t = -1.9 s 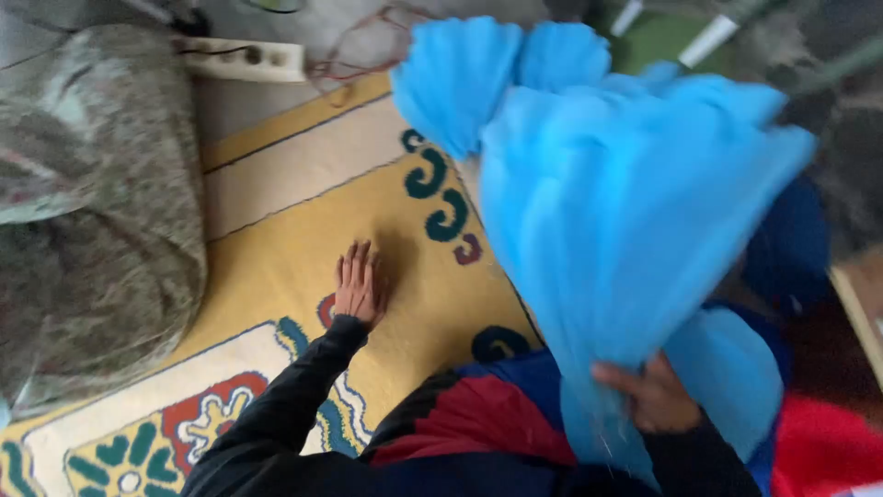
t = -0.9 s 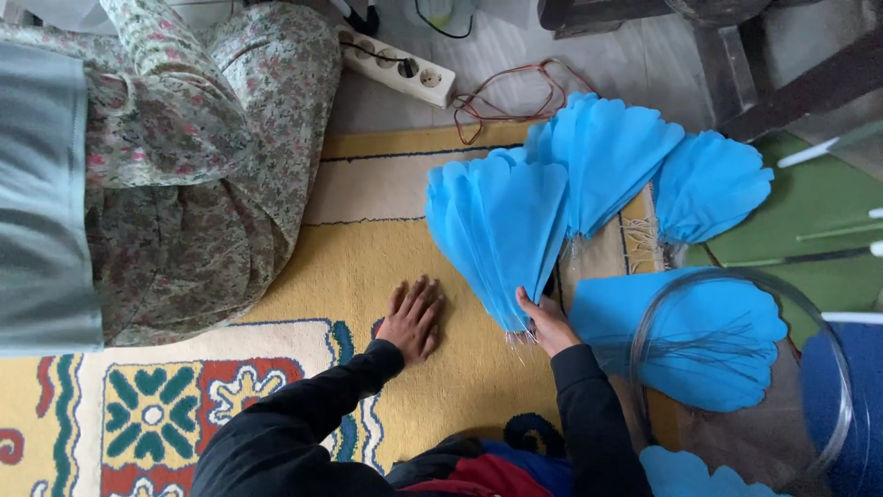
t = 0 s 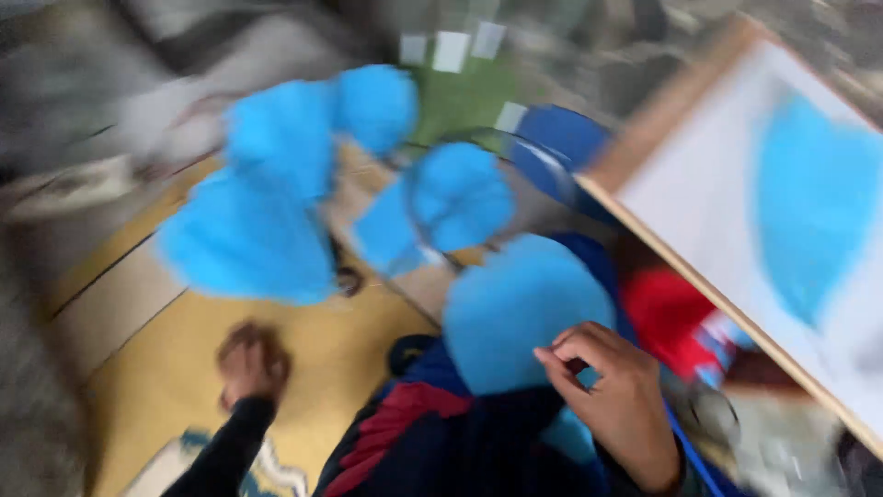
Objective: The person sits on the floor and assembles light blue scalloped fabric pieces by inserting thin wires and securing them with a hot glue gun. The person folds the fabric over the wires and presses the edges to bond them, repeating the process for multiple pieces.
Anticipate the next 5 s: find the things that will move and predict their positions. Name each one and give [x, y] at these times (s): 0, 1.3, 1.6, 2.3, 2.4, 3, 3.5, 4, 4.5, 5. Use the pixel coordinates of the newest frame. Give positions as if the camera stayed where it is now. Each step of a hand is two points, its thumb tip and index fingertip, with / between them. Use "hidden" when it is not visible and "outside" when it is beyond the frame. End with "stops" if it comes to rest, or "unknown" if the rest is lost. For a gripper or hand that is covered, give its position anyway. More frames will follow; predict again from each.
folded light blue petal with wires: [817, 200] outside outside outside outside outside outside outside hidden hidden
flat light blue scalloped fabric piece: [524, 318] [524, 318] [524, 318] [524, 318] [524, 318] [524, 318] [455, 339] [483, 342] [548, 392] [661, 234]
left hand: [278, 366]/[258, 338] [388, 359]/[386, 335] [408, 325]/[397, 309] unknown
right hand: [541, 358]/[558, 367] outside outside outside outside [601, 481]/[608, 465] [550, 370]/[574, 359] [581, 383]/[591, 386] [659, 496]/[667, 486] [820, 291]/outside

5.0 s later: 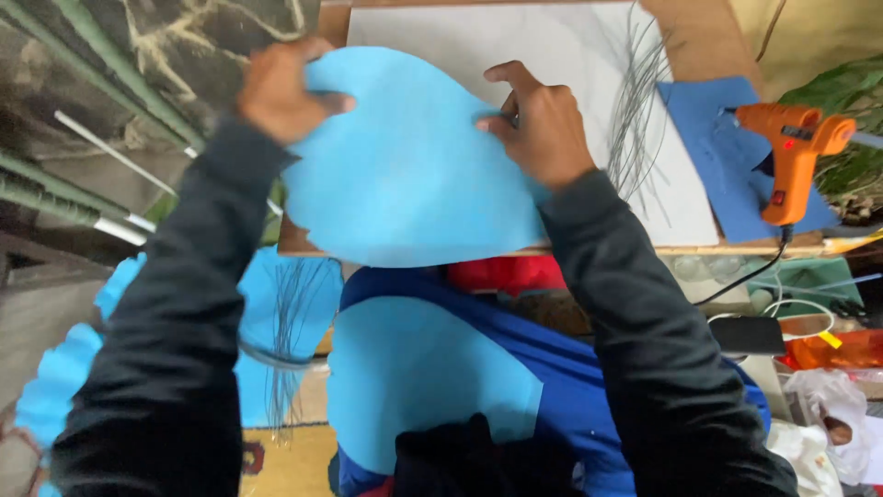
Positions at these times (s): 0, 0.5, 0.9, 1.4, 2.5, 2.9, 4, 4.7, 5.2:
flat light blue scalloped fabric piece: [407, 159] [441, 121] [460, 179] stops
single thin metal wire: hidden hidden hidden hidden [645, 262] [520, 241] [513, 263] [562, 238] [557, 231]
left hand: [336, 107]/[330, 65] [458, 198]/[469, 153] [463, 199]/[467, 159] [459, 202]/[462, 164] [592, 237]/[570, 186] [532, 215]/[551, 204] [506, 226]/[522, 209] [555, 186]/[562, 178] [545, 176]/[553, 168]
right hand: [489, 128]/[492, 77] [487, 197]/[481, 177] [609, 186]/[609, 184] [638, 186]/[642, 190] [721, 296]/[729, 317] [585, 384]/[588, 386] [553, 370]/[549, 347] [597, 348]/[598, 327] [588, 352]/[592, 319]

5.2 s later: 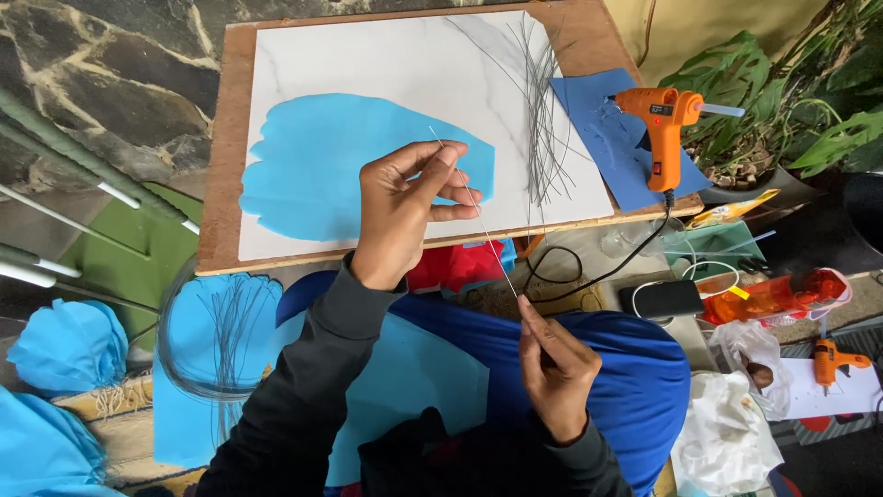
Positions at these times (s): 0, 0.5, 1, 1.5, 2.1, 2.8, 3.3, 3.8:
single thin metal wire: [477, 214] [472, 223] [474, 205] [483, 199] [490, 191] [502, 188] [495, 182] [437, 133]
left hand: [453, 161]/[464, 150] [447, 150]/[460, 143] [444, 138]/[452, 126] [483, 186]/[487, 193] [497, 181]/[498, 187] [512, 191]/[517, 213] [487, 168]/[501, 168] [430, 123]/[444, 122]
right hand: [524, 331]/[524, 298] [521, 333]/[520, 304] [519, 317]/[522, 291] [535, 296]/[524, 273] [521, 315]/[522, 289] [526, 314]/[527, 291] [533, 293]/[528, 267] [508, 266]/[516, 235]

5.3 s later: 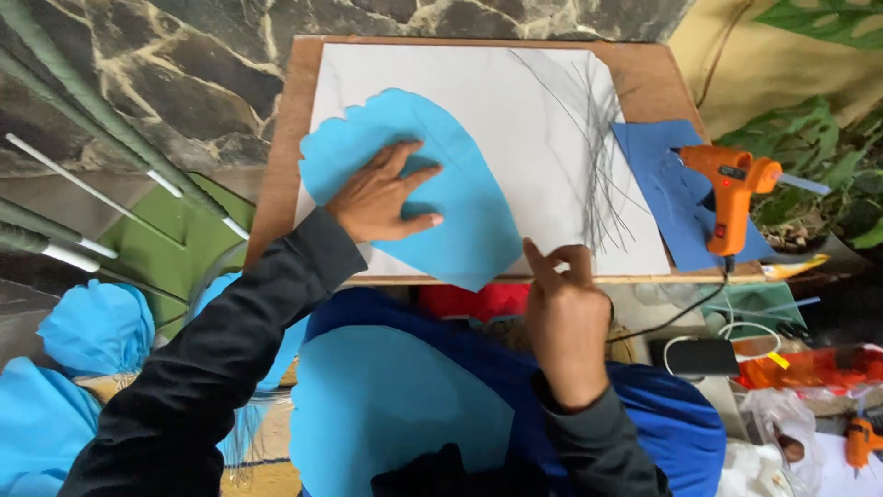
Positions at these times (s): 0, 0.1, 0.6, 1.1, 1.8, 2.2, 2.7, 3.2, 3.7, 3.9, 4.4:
single thin metal wire: [466, 179] [466, 180] [452, 166] [457, 173] [463, 176] [461, 181] [455, 167] stops
large orange hot glue gun: [731, 181] [731, 181] [731, 181] [731, 181] [731, 181] [731, 181] [731, 181] [715, 165] [714, 159] [565, 160] [488, 143]
left hand: [433, 218]/[433, 170] [431, 202]/[432, 162] [428, 167]/[437, 143] [427, 165]/[429, 132] [425, 159]/[426, 120] [449, 163]/[424, 133] [449, 162]/[424, 128] [446, 158]/[420, 128] [440, 161]/[412, 130] [435, 156]/[411, 128] [428, 145]/[411, 117]
right hand: [546, 280]/[524, 246] [530, 266]/[509, 232] [504, 233]/[482, 205] [531, 266]/[518, 243] [527, 292]/[521, 267] [527, 296]/[520, 270] [739, 251]/[748, 252] [693, 186]/[709, 198] [684, 180]/[688, 168] [557, 187]/[561, 181] [488, 165]/[508, 175]

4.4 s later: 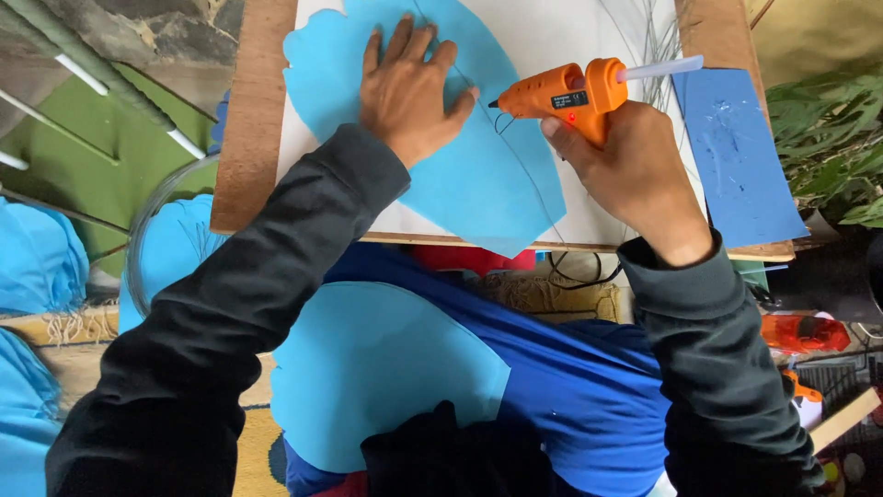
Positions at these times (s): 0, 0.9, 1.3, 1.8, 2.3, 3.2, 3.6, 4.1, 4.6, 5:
large orange hot glue gun: [573, 101] [562, 88] [569, 97] [577, 111] [582, 123] [587, 138] [587, 143] [593, 157] [597, 168] [598, 175]
right hand: [555, 128]/[576, 144] [554, 116]/[580, 132] [563, 128]/[594, 148] [571, 140]/[608, 164] [580, 152]/[612, 175] [583, 164]/[621, 192] [582, 168]/[632, 204] [586, 180]/[640, 222] [591, 192]/[636, 218] [595, 200]/[627, 214]

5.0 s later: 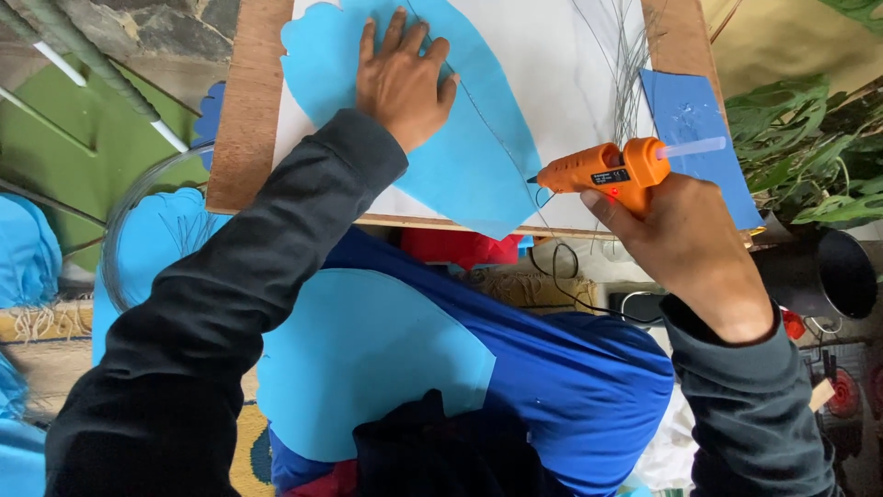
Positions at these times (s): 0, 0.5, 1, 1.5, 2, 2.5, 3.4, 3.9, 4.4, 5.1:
large orange hot glue gun: [610, 175] [617, 184] [617, 188] [616, 195] [619, 202] [665, 218] [804, 153] [754, 142] [760, 152] [760, 152]
right hand: [596, 197]/[627, 212] [601, 208]/[633, 214] [602, 211]/[633, 212] [599, 218]/[646, 243] [602, 227]/[647, 241] [631, 238]/[627, 248] [784, 160]/[781, 164] [726, 156]/[733, 181] [783, 212]/[797, 204] [509, 109]/[525, 87]

